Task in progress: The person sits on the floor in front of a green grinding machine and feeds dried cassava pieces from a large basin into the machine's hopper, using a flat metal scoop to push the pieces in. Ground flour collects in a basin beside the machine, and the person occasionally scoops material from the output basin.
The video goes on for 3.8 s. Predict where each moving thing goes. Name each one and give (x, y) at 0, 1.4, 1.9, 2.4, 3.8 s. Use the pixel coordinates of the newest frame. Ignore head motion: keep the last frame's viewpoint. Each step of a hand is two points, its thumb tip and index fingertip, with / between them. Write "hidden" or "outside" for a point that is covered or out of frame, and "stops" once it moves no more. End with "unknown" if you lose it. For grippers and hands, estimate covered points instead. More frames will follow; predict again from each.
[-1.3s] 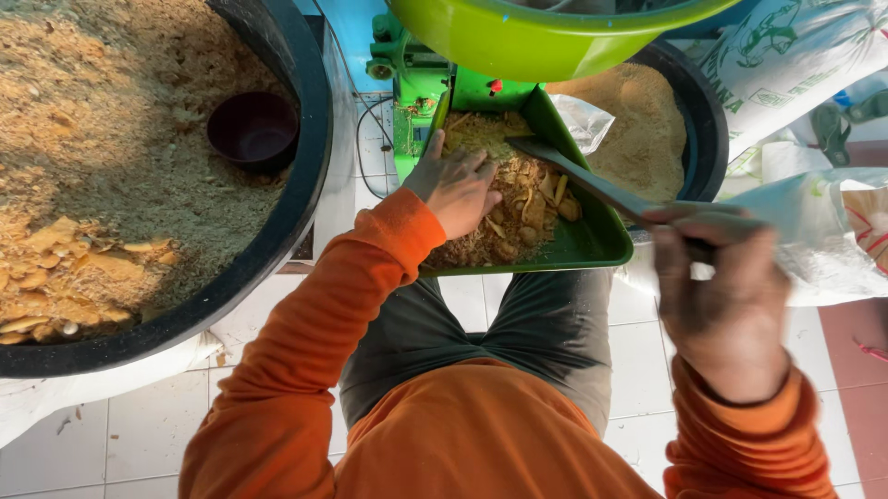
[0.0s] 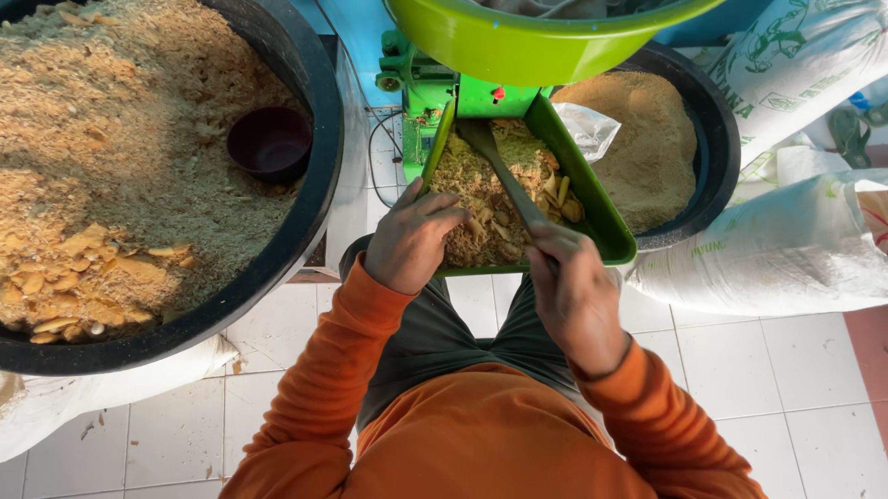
long flat spatula: (508, 183) (521, 184) (649, 224) (572, 200) (547, 192)
left hand: (439, 224)/(462, 216) (463, 229)/(460, 199) (519, 214)/(530, 201) (497, 236)/(492, 209) (487, 238)/(478, 219)
right hand: (533, 247)/(548, 240) (535, 249)/(550, 240) (755, 280)/(781, 286) (602, 254)/(622, 252) (582, 255)/(605, 257)

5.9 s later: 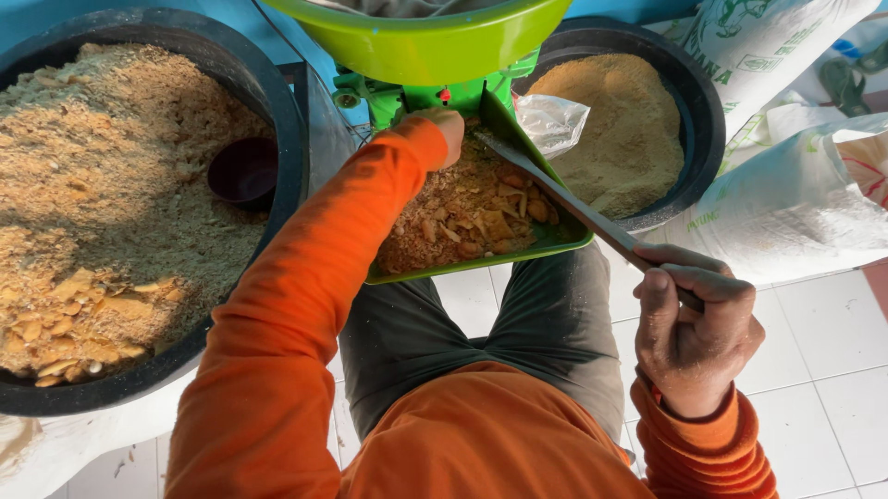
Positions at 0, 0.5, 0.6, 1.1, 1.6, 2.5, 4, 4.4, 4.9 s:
long flat spatula: (576, 207) (507, 178) (499, 173) (487, 167) (474, 171) (485, 163) (470, 169) (492, 174) (490, 160)
left hand: (439, 145)/(436, 145) (424, 199)/(422, 173) (429, 220)/(426, 196) (438, 225)/(425, 201) (440, 226)/(428, 207) (443, 225)/(428, 219) stops
right hand: (655, 272)/(679, 284) (527, 240)/(536, 232) (515, 237)/(523, 225) (505, 224)/(511, 210) (512, 233)/(515, 220) (518, 218)/(516, 198) (492, 224)/(489, 206) (542, 233)/(536, 216) (517, 211)/(511, 190)

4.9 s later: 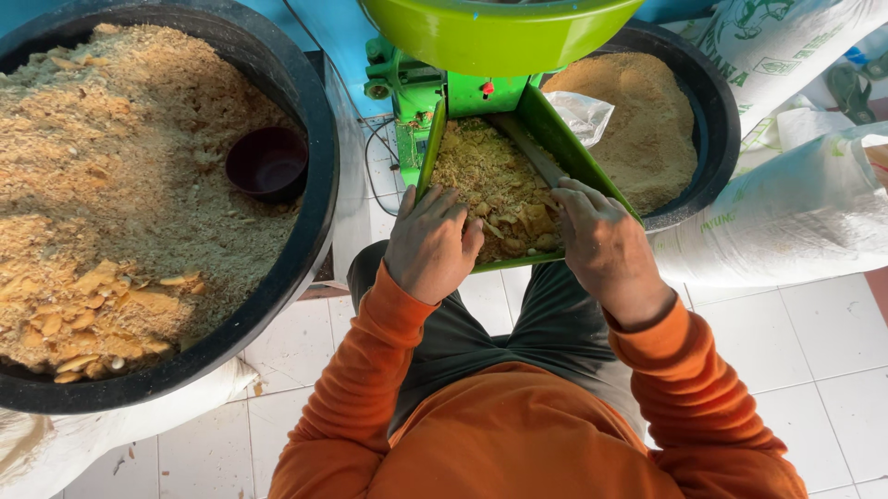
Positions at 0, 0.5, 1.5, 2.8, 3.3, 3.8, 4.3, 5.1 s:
long flat spatula: (534, 155) (548, 172) (550, 193) (581, 170) (573, 176) (563, 182) stops
left hand: (475, 222)/(459, 221) (476, 226)/(462, 225) (478, 199)/(462, 186) (486, 211)/(474, 185) (452, 233)/(455, 218) (455, 232)/(453, 214) (458, 232)/(450, 219) (461, 234)/(446, 227)
right hand: (560, 208)/(555, 185) (606, 223)/(603, 207) (590, 229)/(606, 219) (630, 226)/(631, 213) (602, 235)/(611, 220) (586, 236)/(595, 223) (579, 234)/(588, 223) (600, 234)/(599, 217)

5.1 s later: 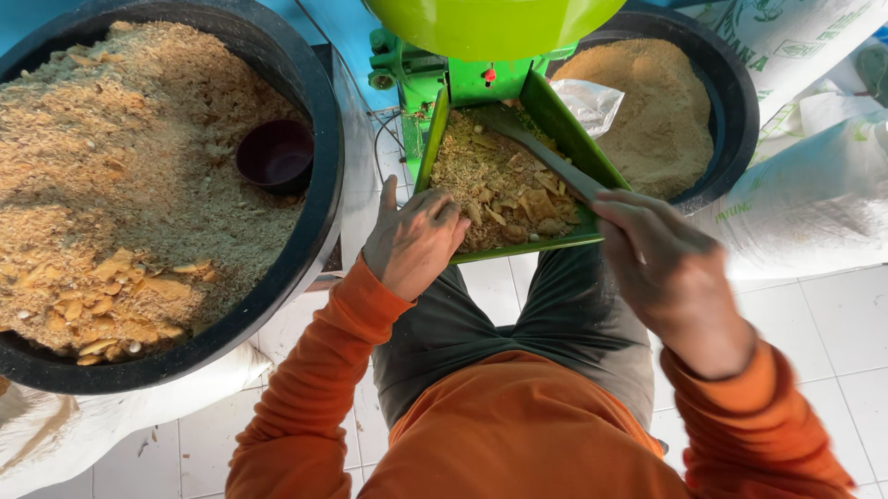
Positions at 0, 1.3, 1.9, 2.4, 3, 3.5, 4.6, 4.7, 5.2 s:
long flat spatula: (558, 165) (503, 187) (570, 165) (533, 150) (558, 180) (529, 155) (543, 160) (527, 162) (581, 187)
left hand: (464, 222)/(449, 215) (478, 232)/(461, 205) (474, 225)/(487, 205) (485, 219)/(485, 225) (439, 159)/(462, 137) (434, 139)/(457, 112) (433, 222)/(443, 206) (425, 214)/(440, 205) (438, 187)/(447, 176)
right hand: (600, 219)/(598, 201) (525, 235)/(532, 230) (625, 215)/(630, 204) (548, 203)/(552, 189) (606, 226)/(613, 211) (540, 209)/(547, 195) (573, 212)/(579, 202) (564, 215)/(568, 204) (672, 223)/(676, 206)

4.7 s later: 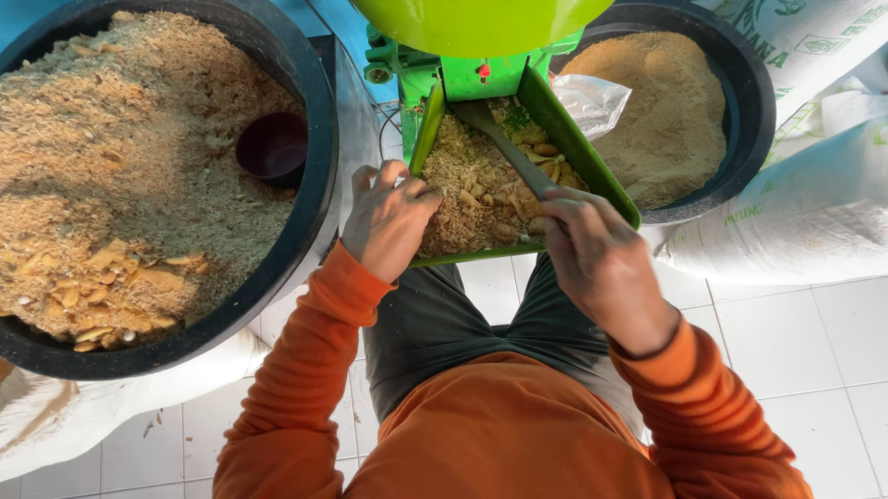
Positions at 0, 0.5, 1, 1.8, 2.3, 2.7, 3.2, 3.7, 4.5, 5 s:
long flat spatula: (519, 162) (568, 192) (497, 166) (569, 162) (585, 171) (552, 168) (527, 186) (498, 164) (513, 174) (538, 221)
left hand: (418, 212)/(433, 203) (433, 184)/(442, 173) (437, 186)/(447, 168) (443, 173)/(454, 149) (479, 193)/(486, 175) (470, 198)/(459, 173) (456, 213)/(453, 194) (462, 212)/(455, 192) (463, 213)/(459, 201) (466, 213)/(457, 211)
right hand: (555, 218)/(559, 207) (660, 233)/(664, 216) (523, 244)/(522, 226) (608, 198)/(609, 184) (643, 225)/(653, 210) (584, 218)/(597, 215) (575, 231)/(583, 221) (532, 220)/(536, 213) (565, 231)/(570, 220) (642, 280)/(653, 254)

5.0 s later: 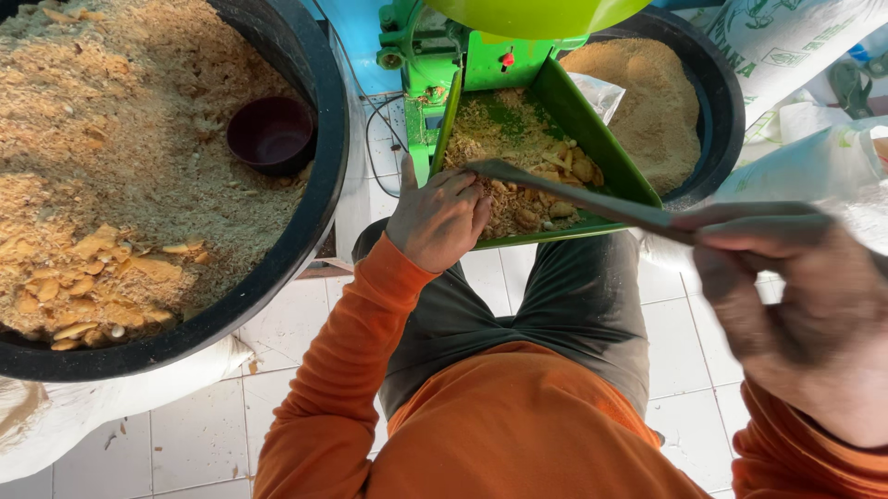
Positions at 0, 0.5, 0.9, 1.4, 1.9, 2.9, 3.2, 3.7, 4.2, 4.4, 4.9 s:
long flat spatula: (590, 201) (530, 170) (524, 143) (552, 134) (570, 138) (572, 150) (574, 142) (593, 145) (540, 146) (534, 141) (578, 198)
right hand: (697, 256)/(711, 230) (566, 228)/(575, 222) (537, 197)/(543, 189) (582, 187)/(584, 169) (602, 178)/(607, 166) (607, 210)/(612, 197) (604, 200)/(609, 188) (639, 203)/(644, 192) (562, 204)/(570, 191) (543, 194)/(550, 180) (657, 236)/(679, 219)

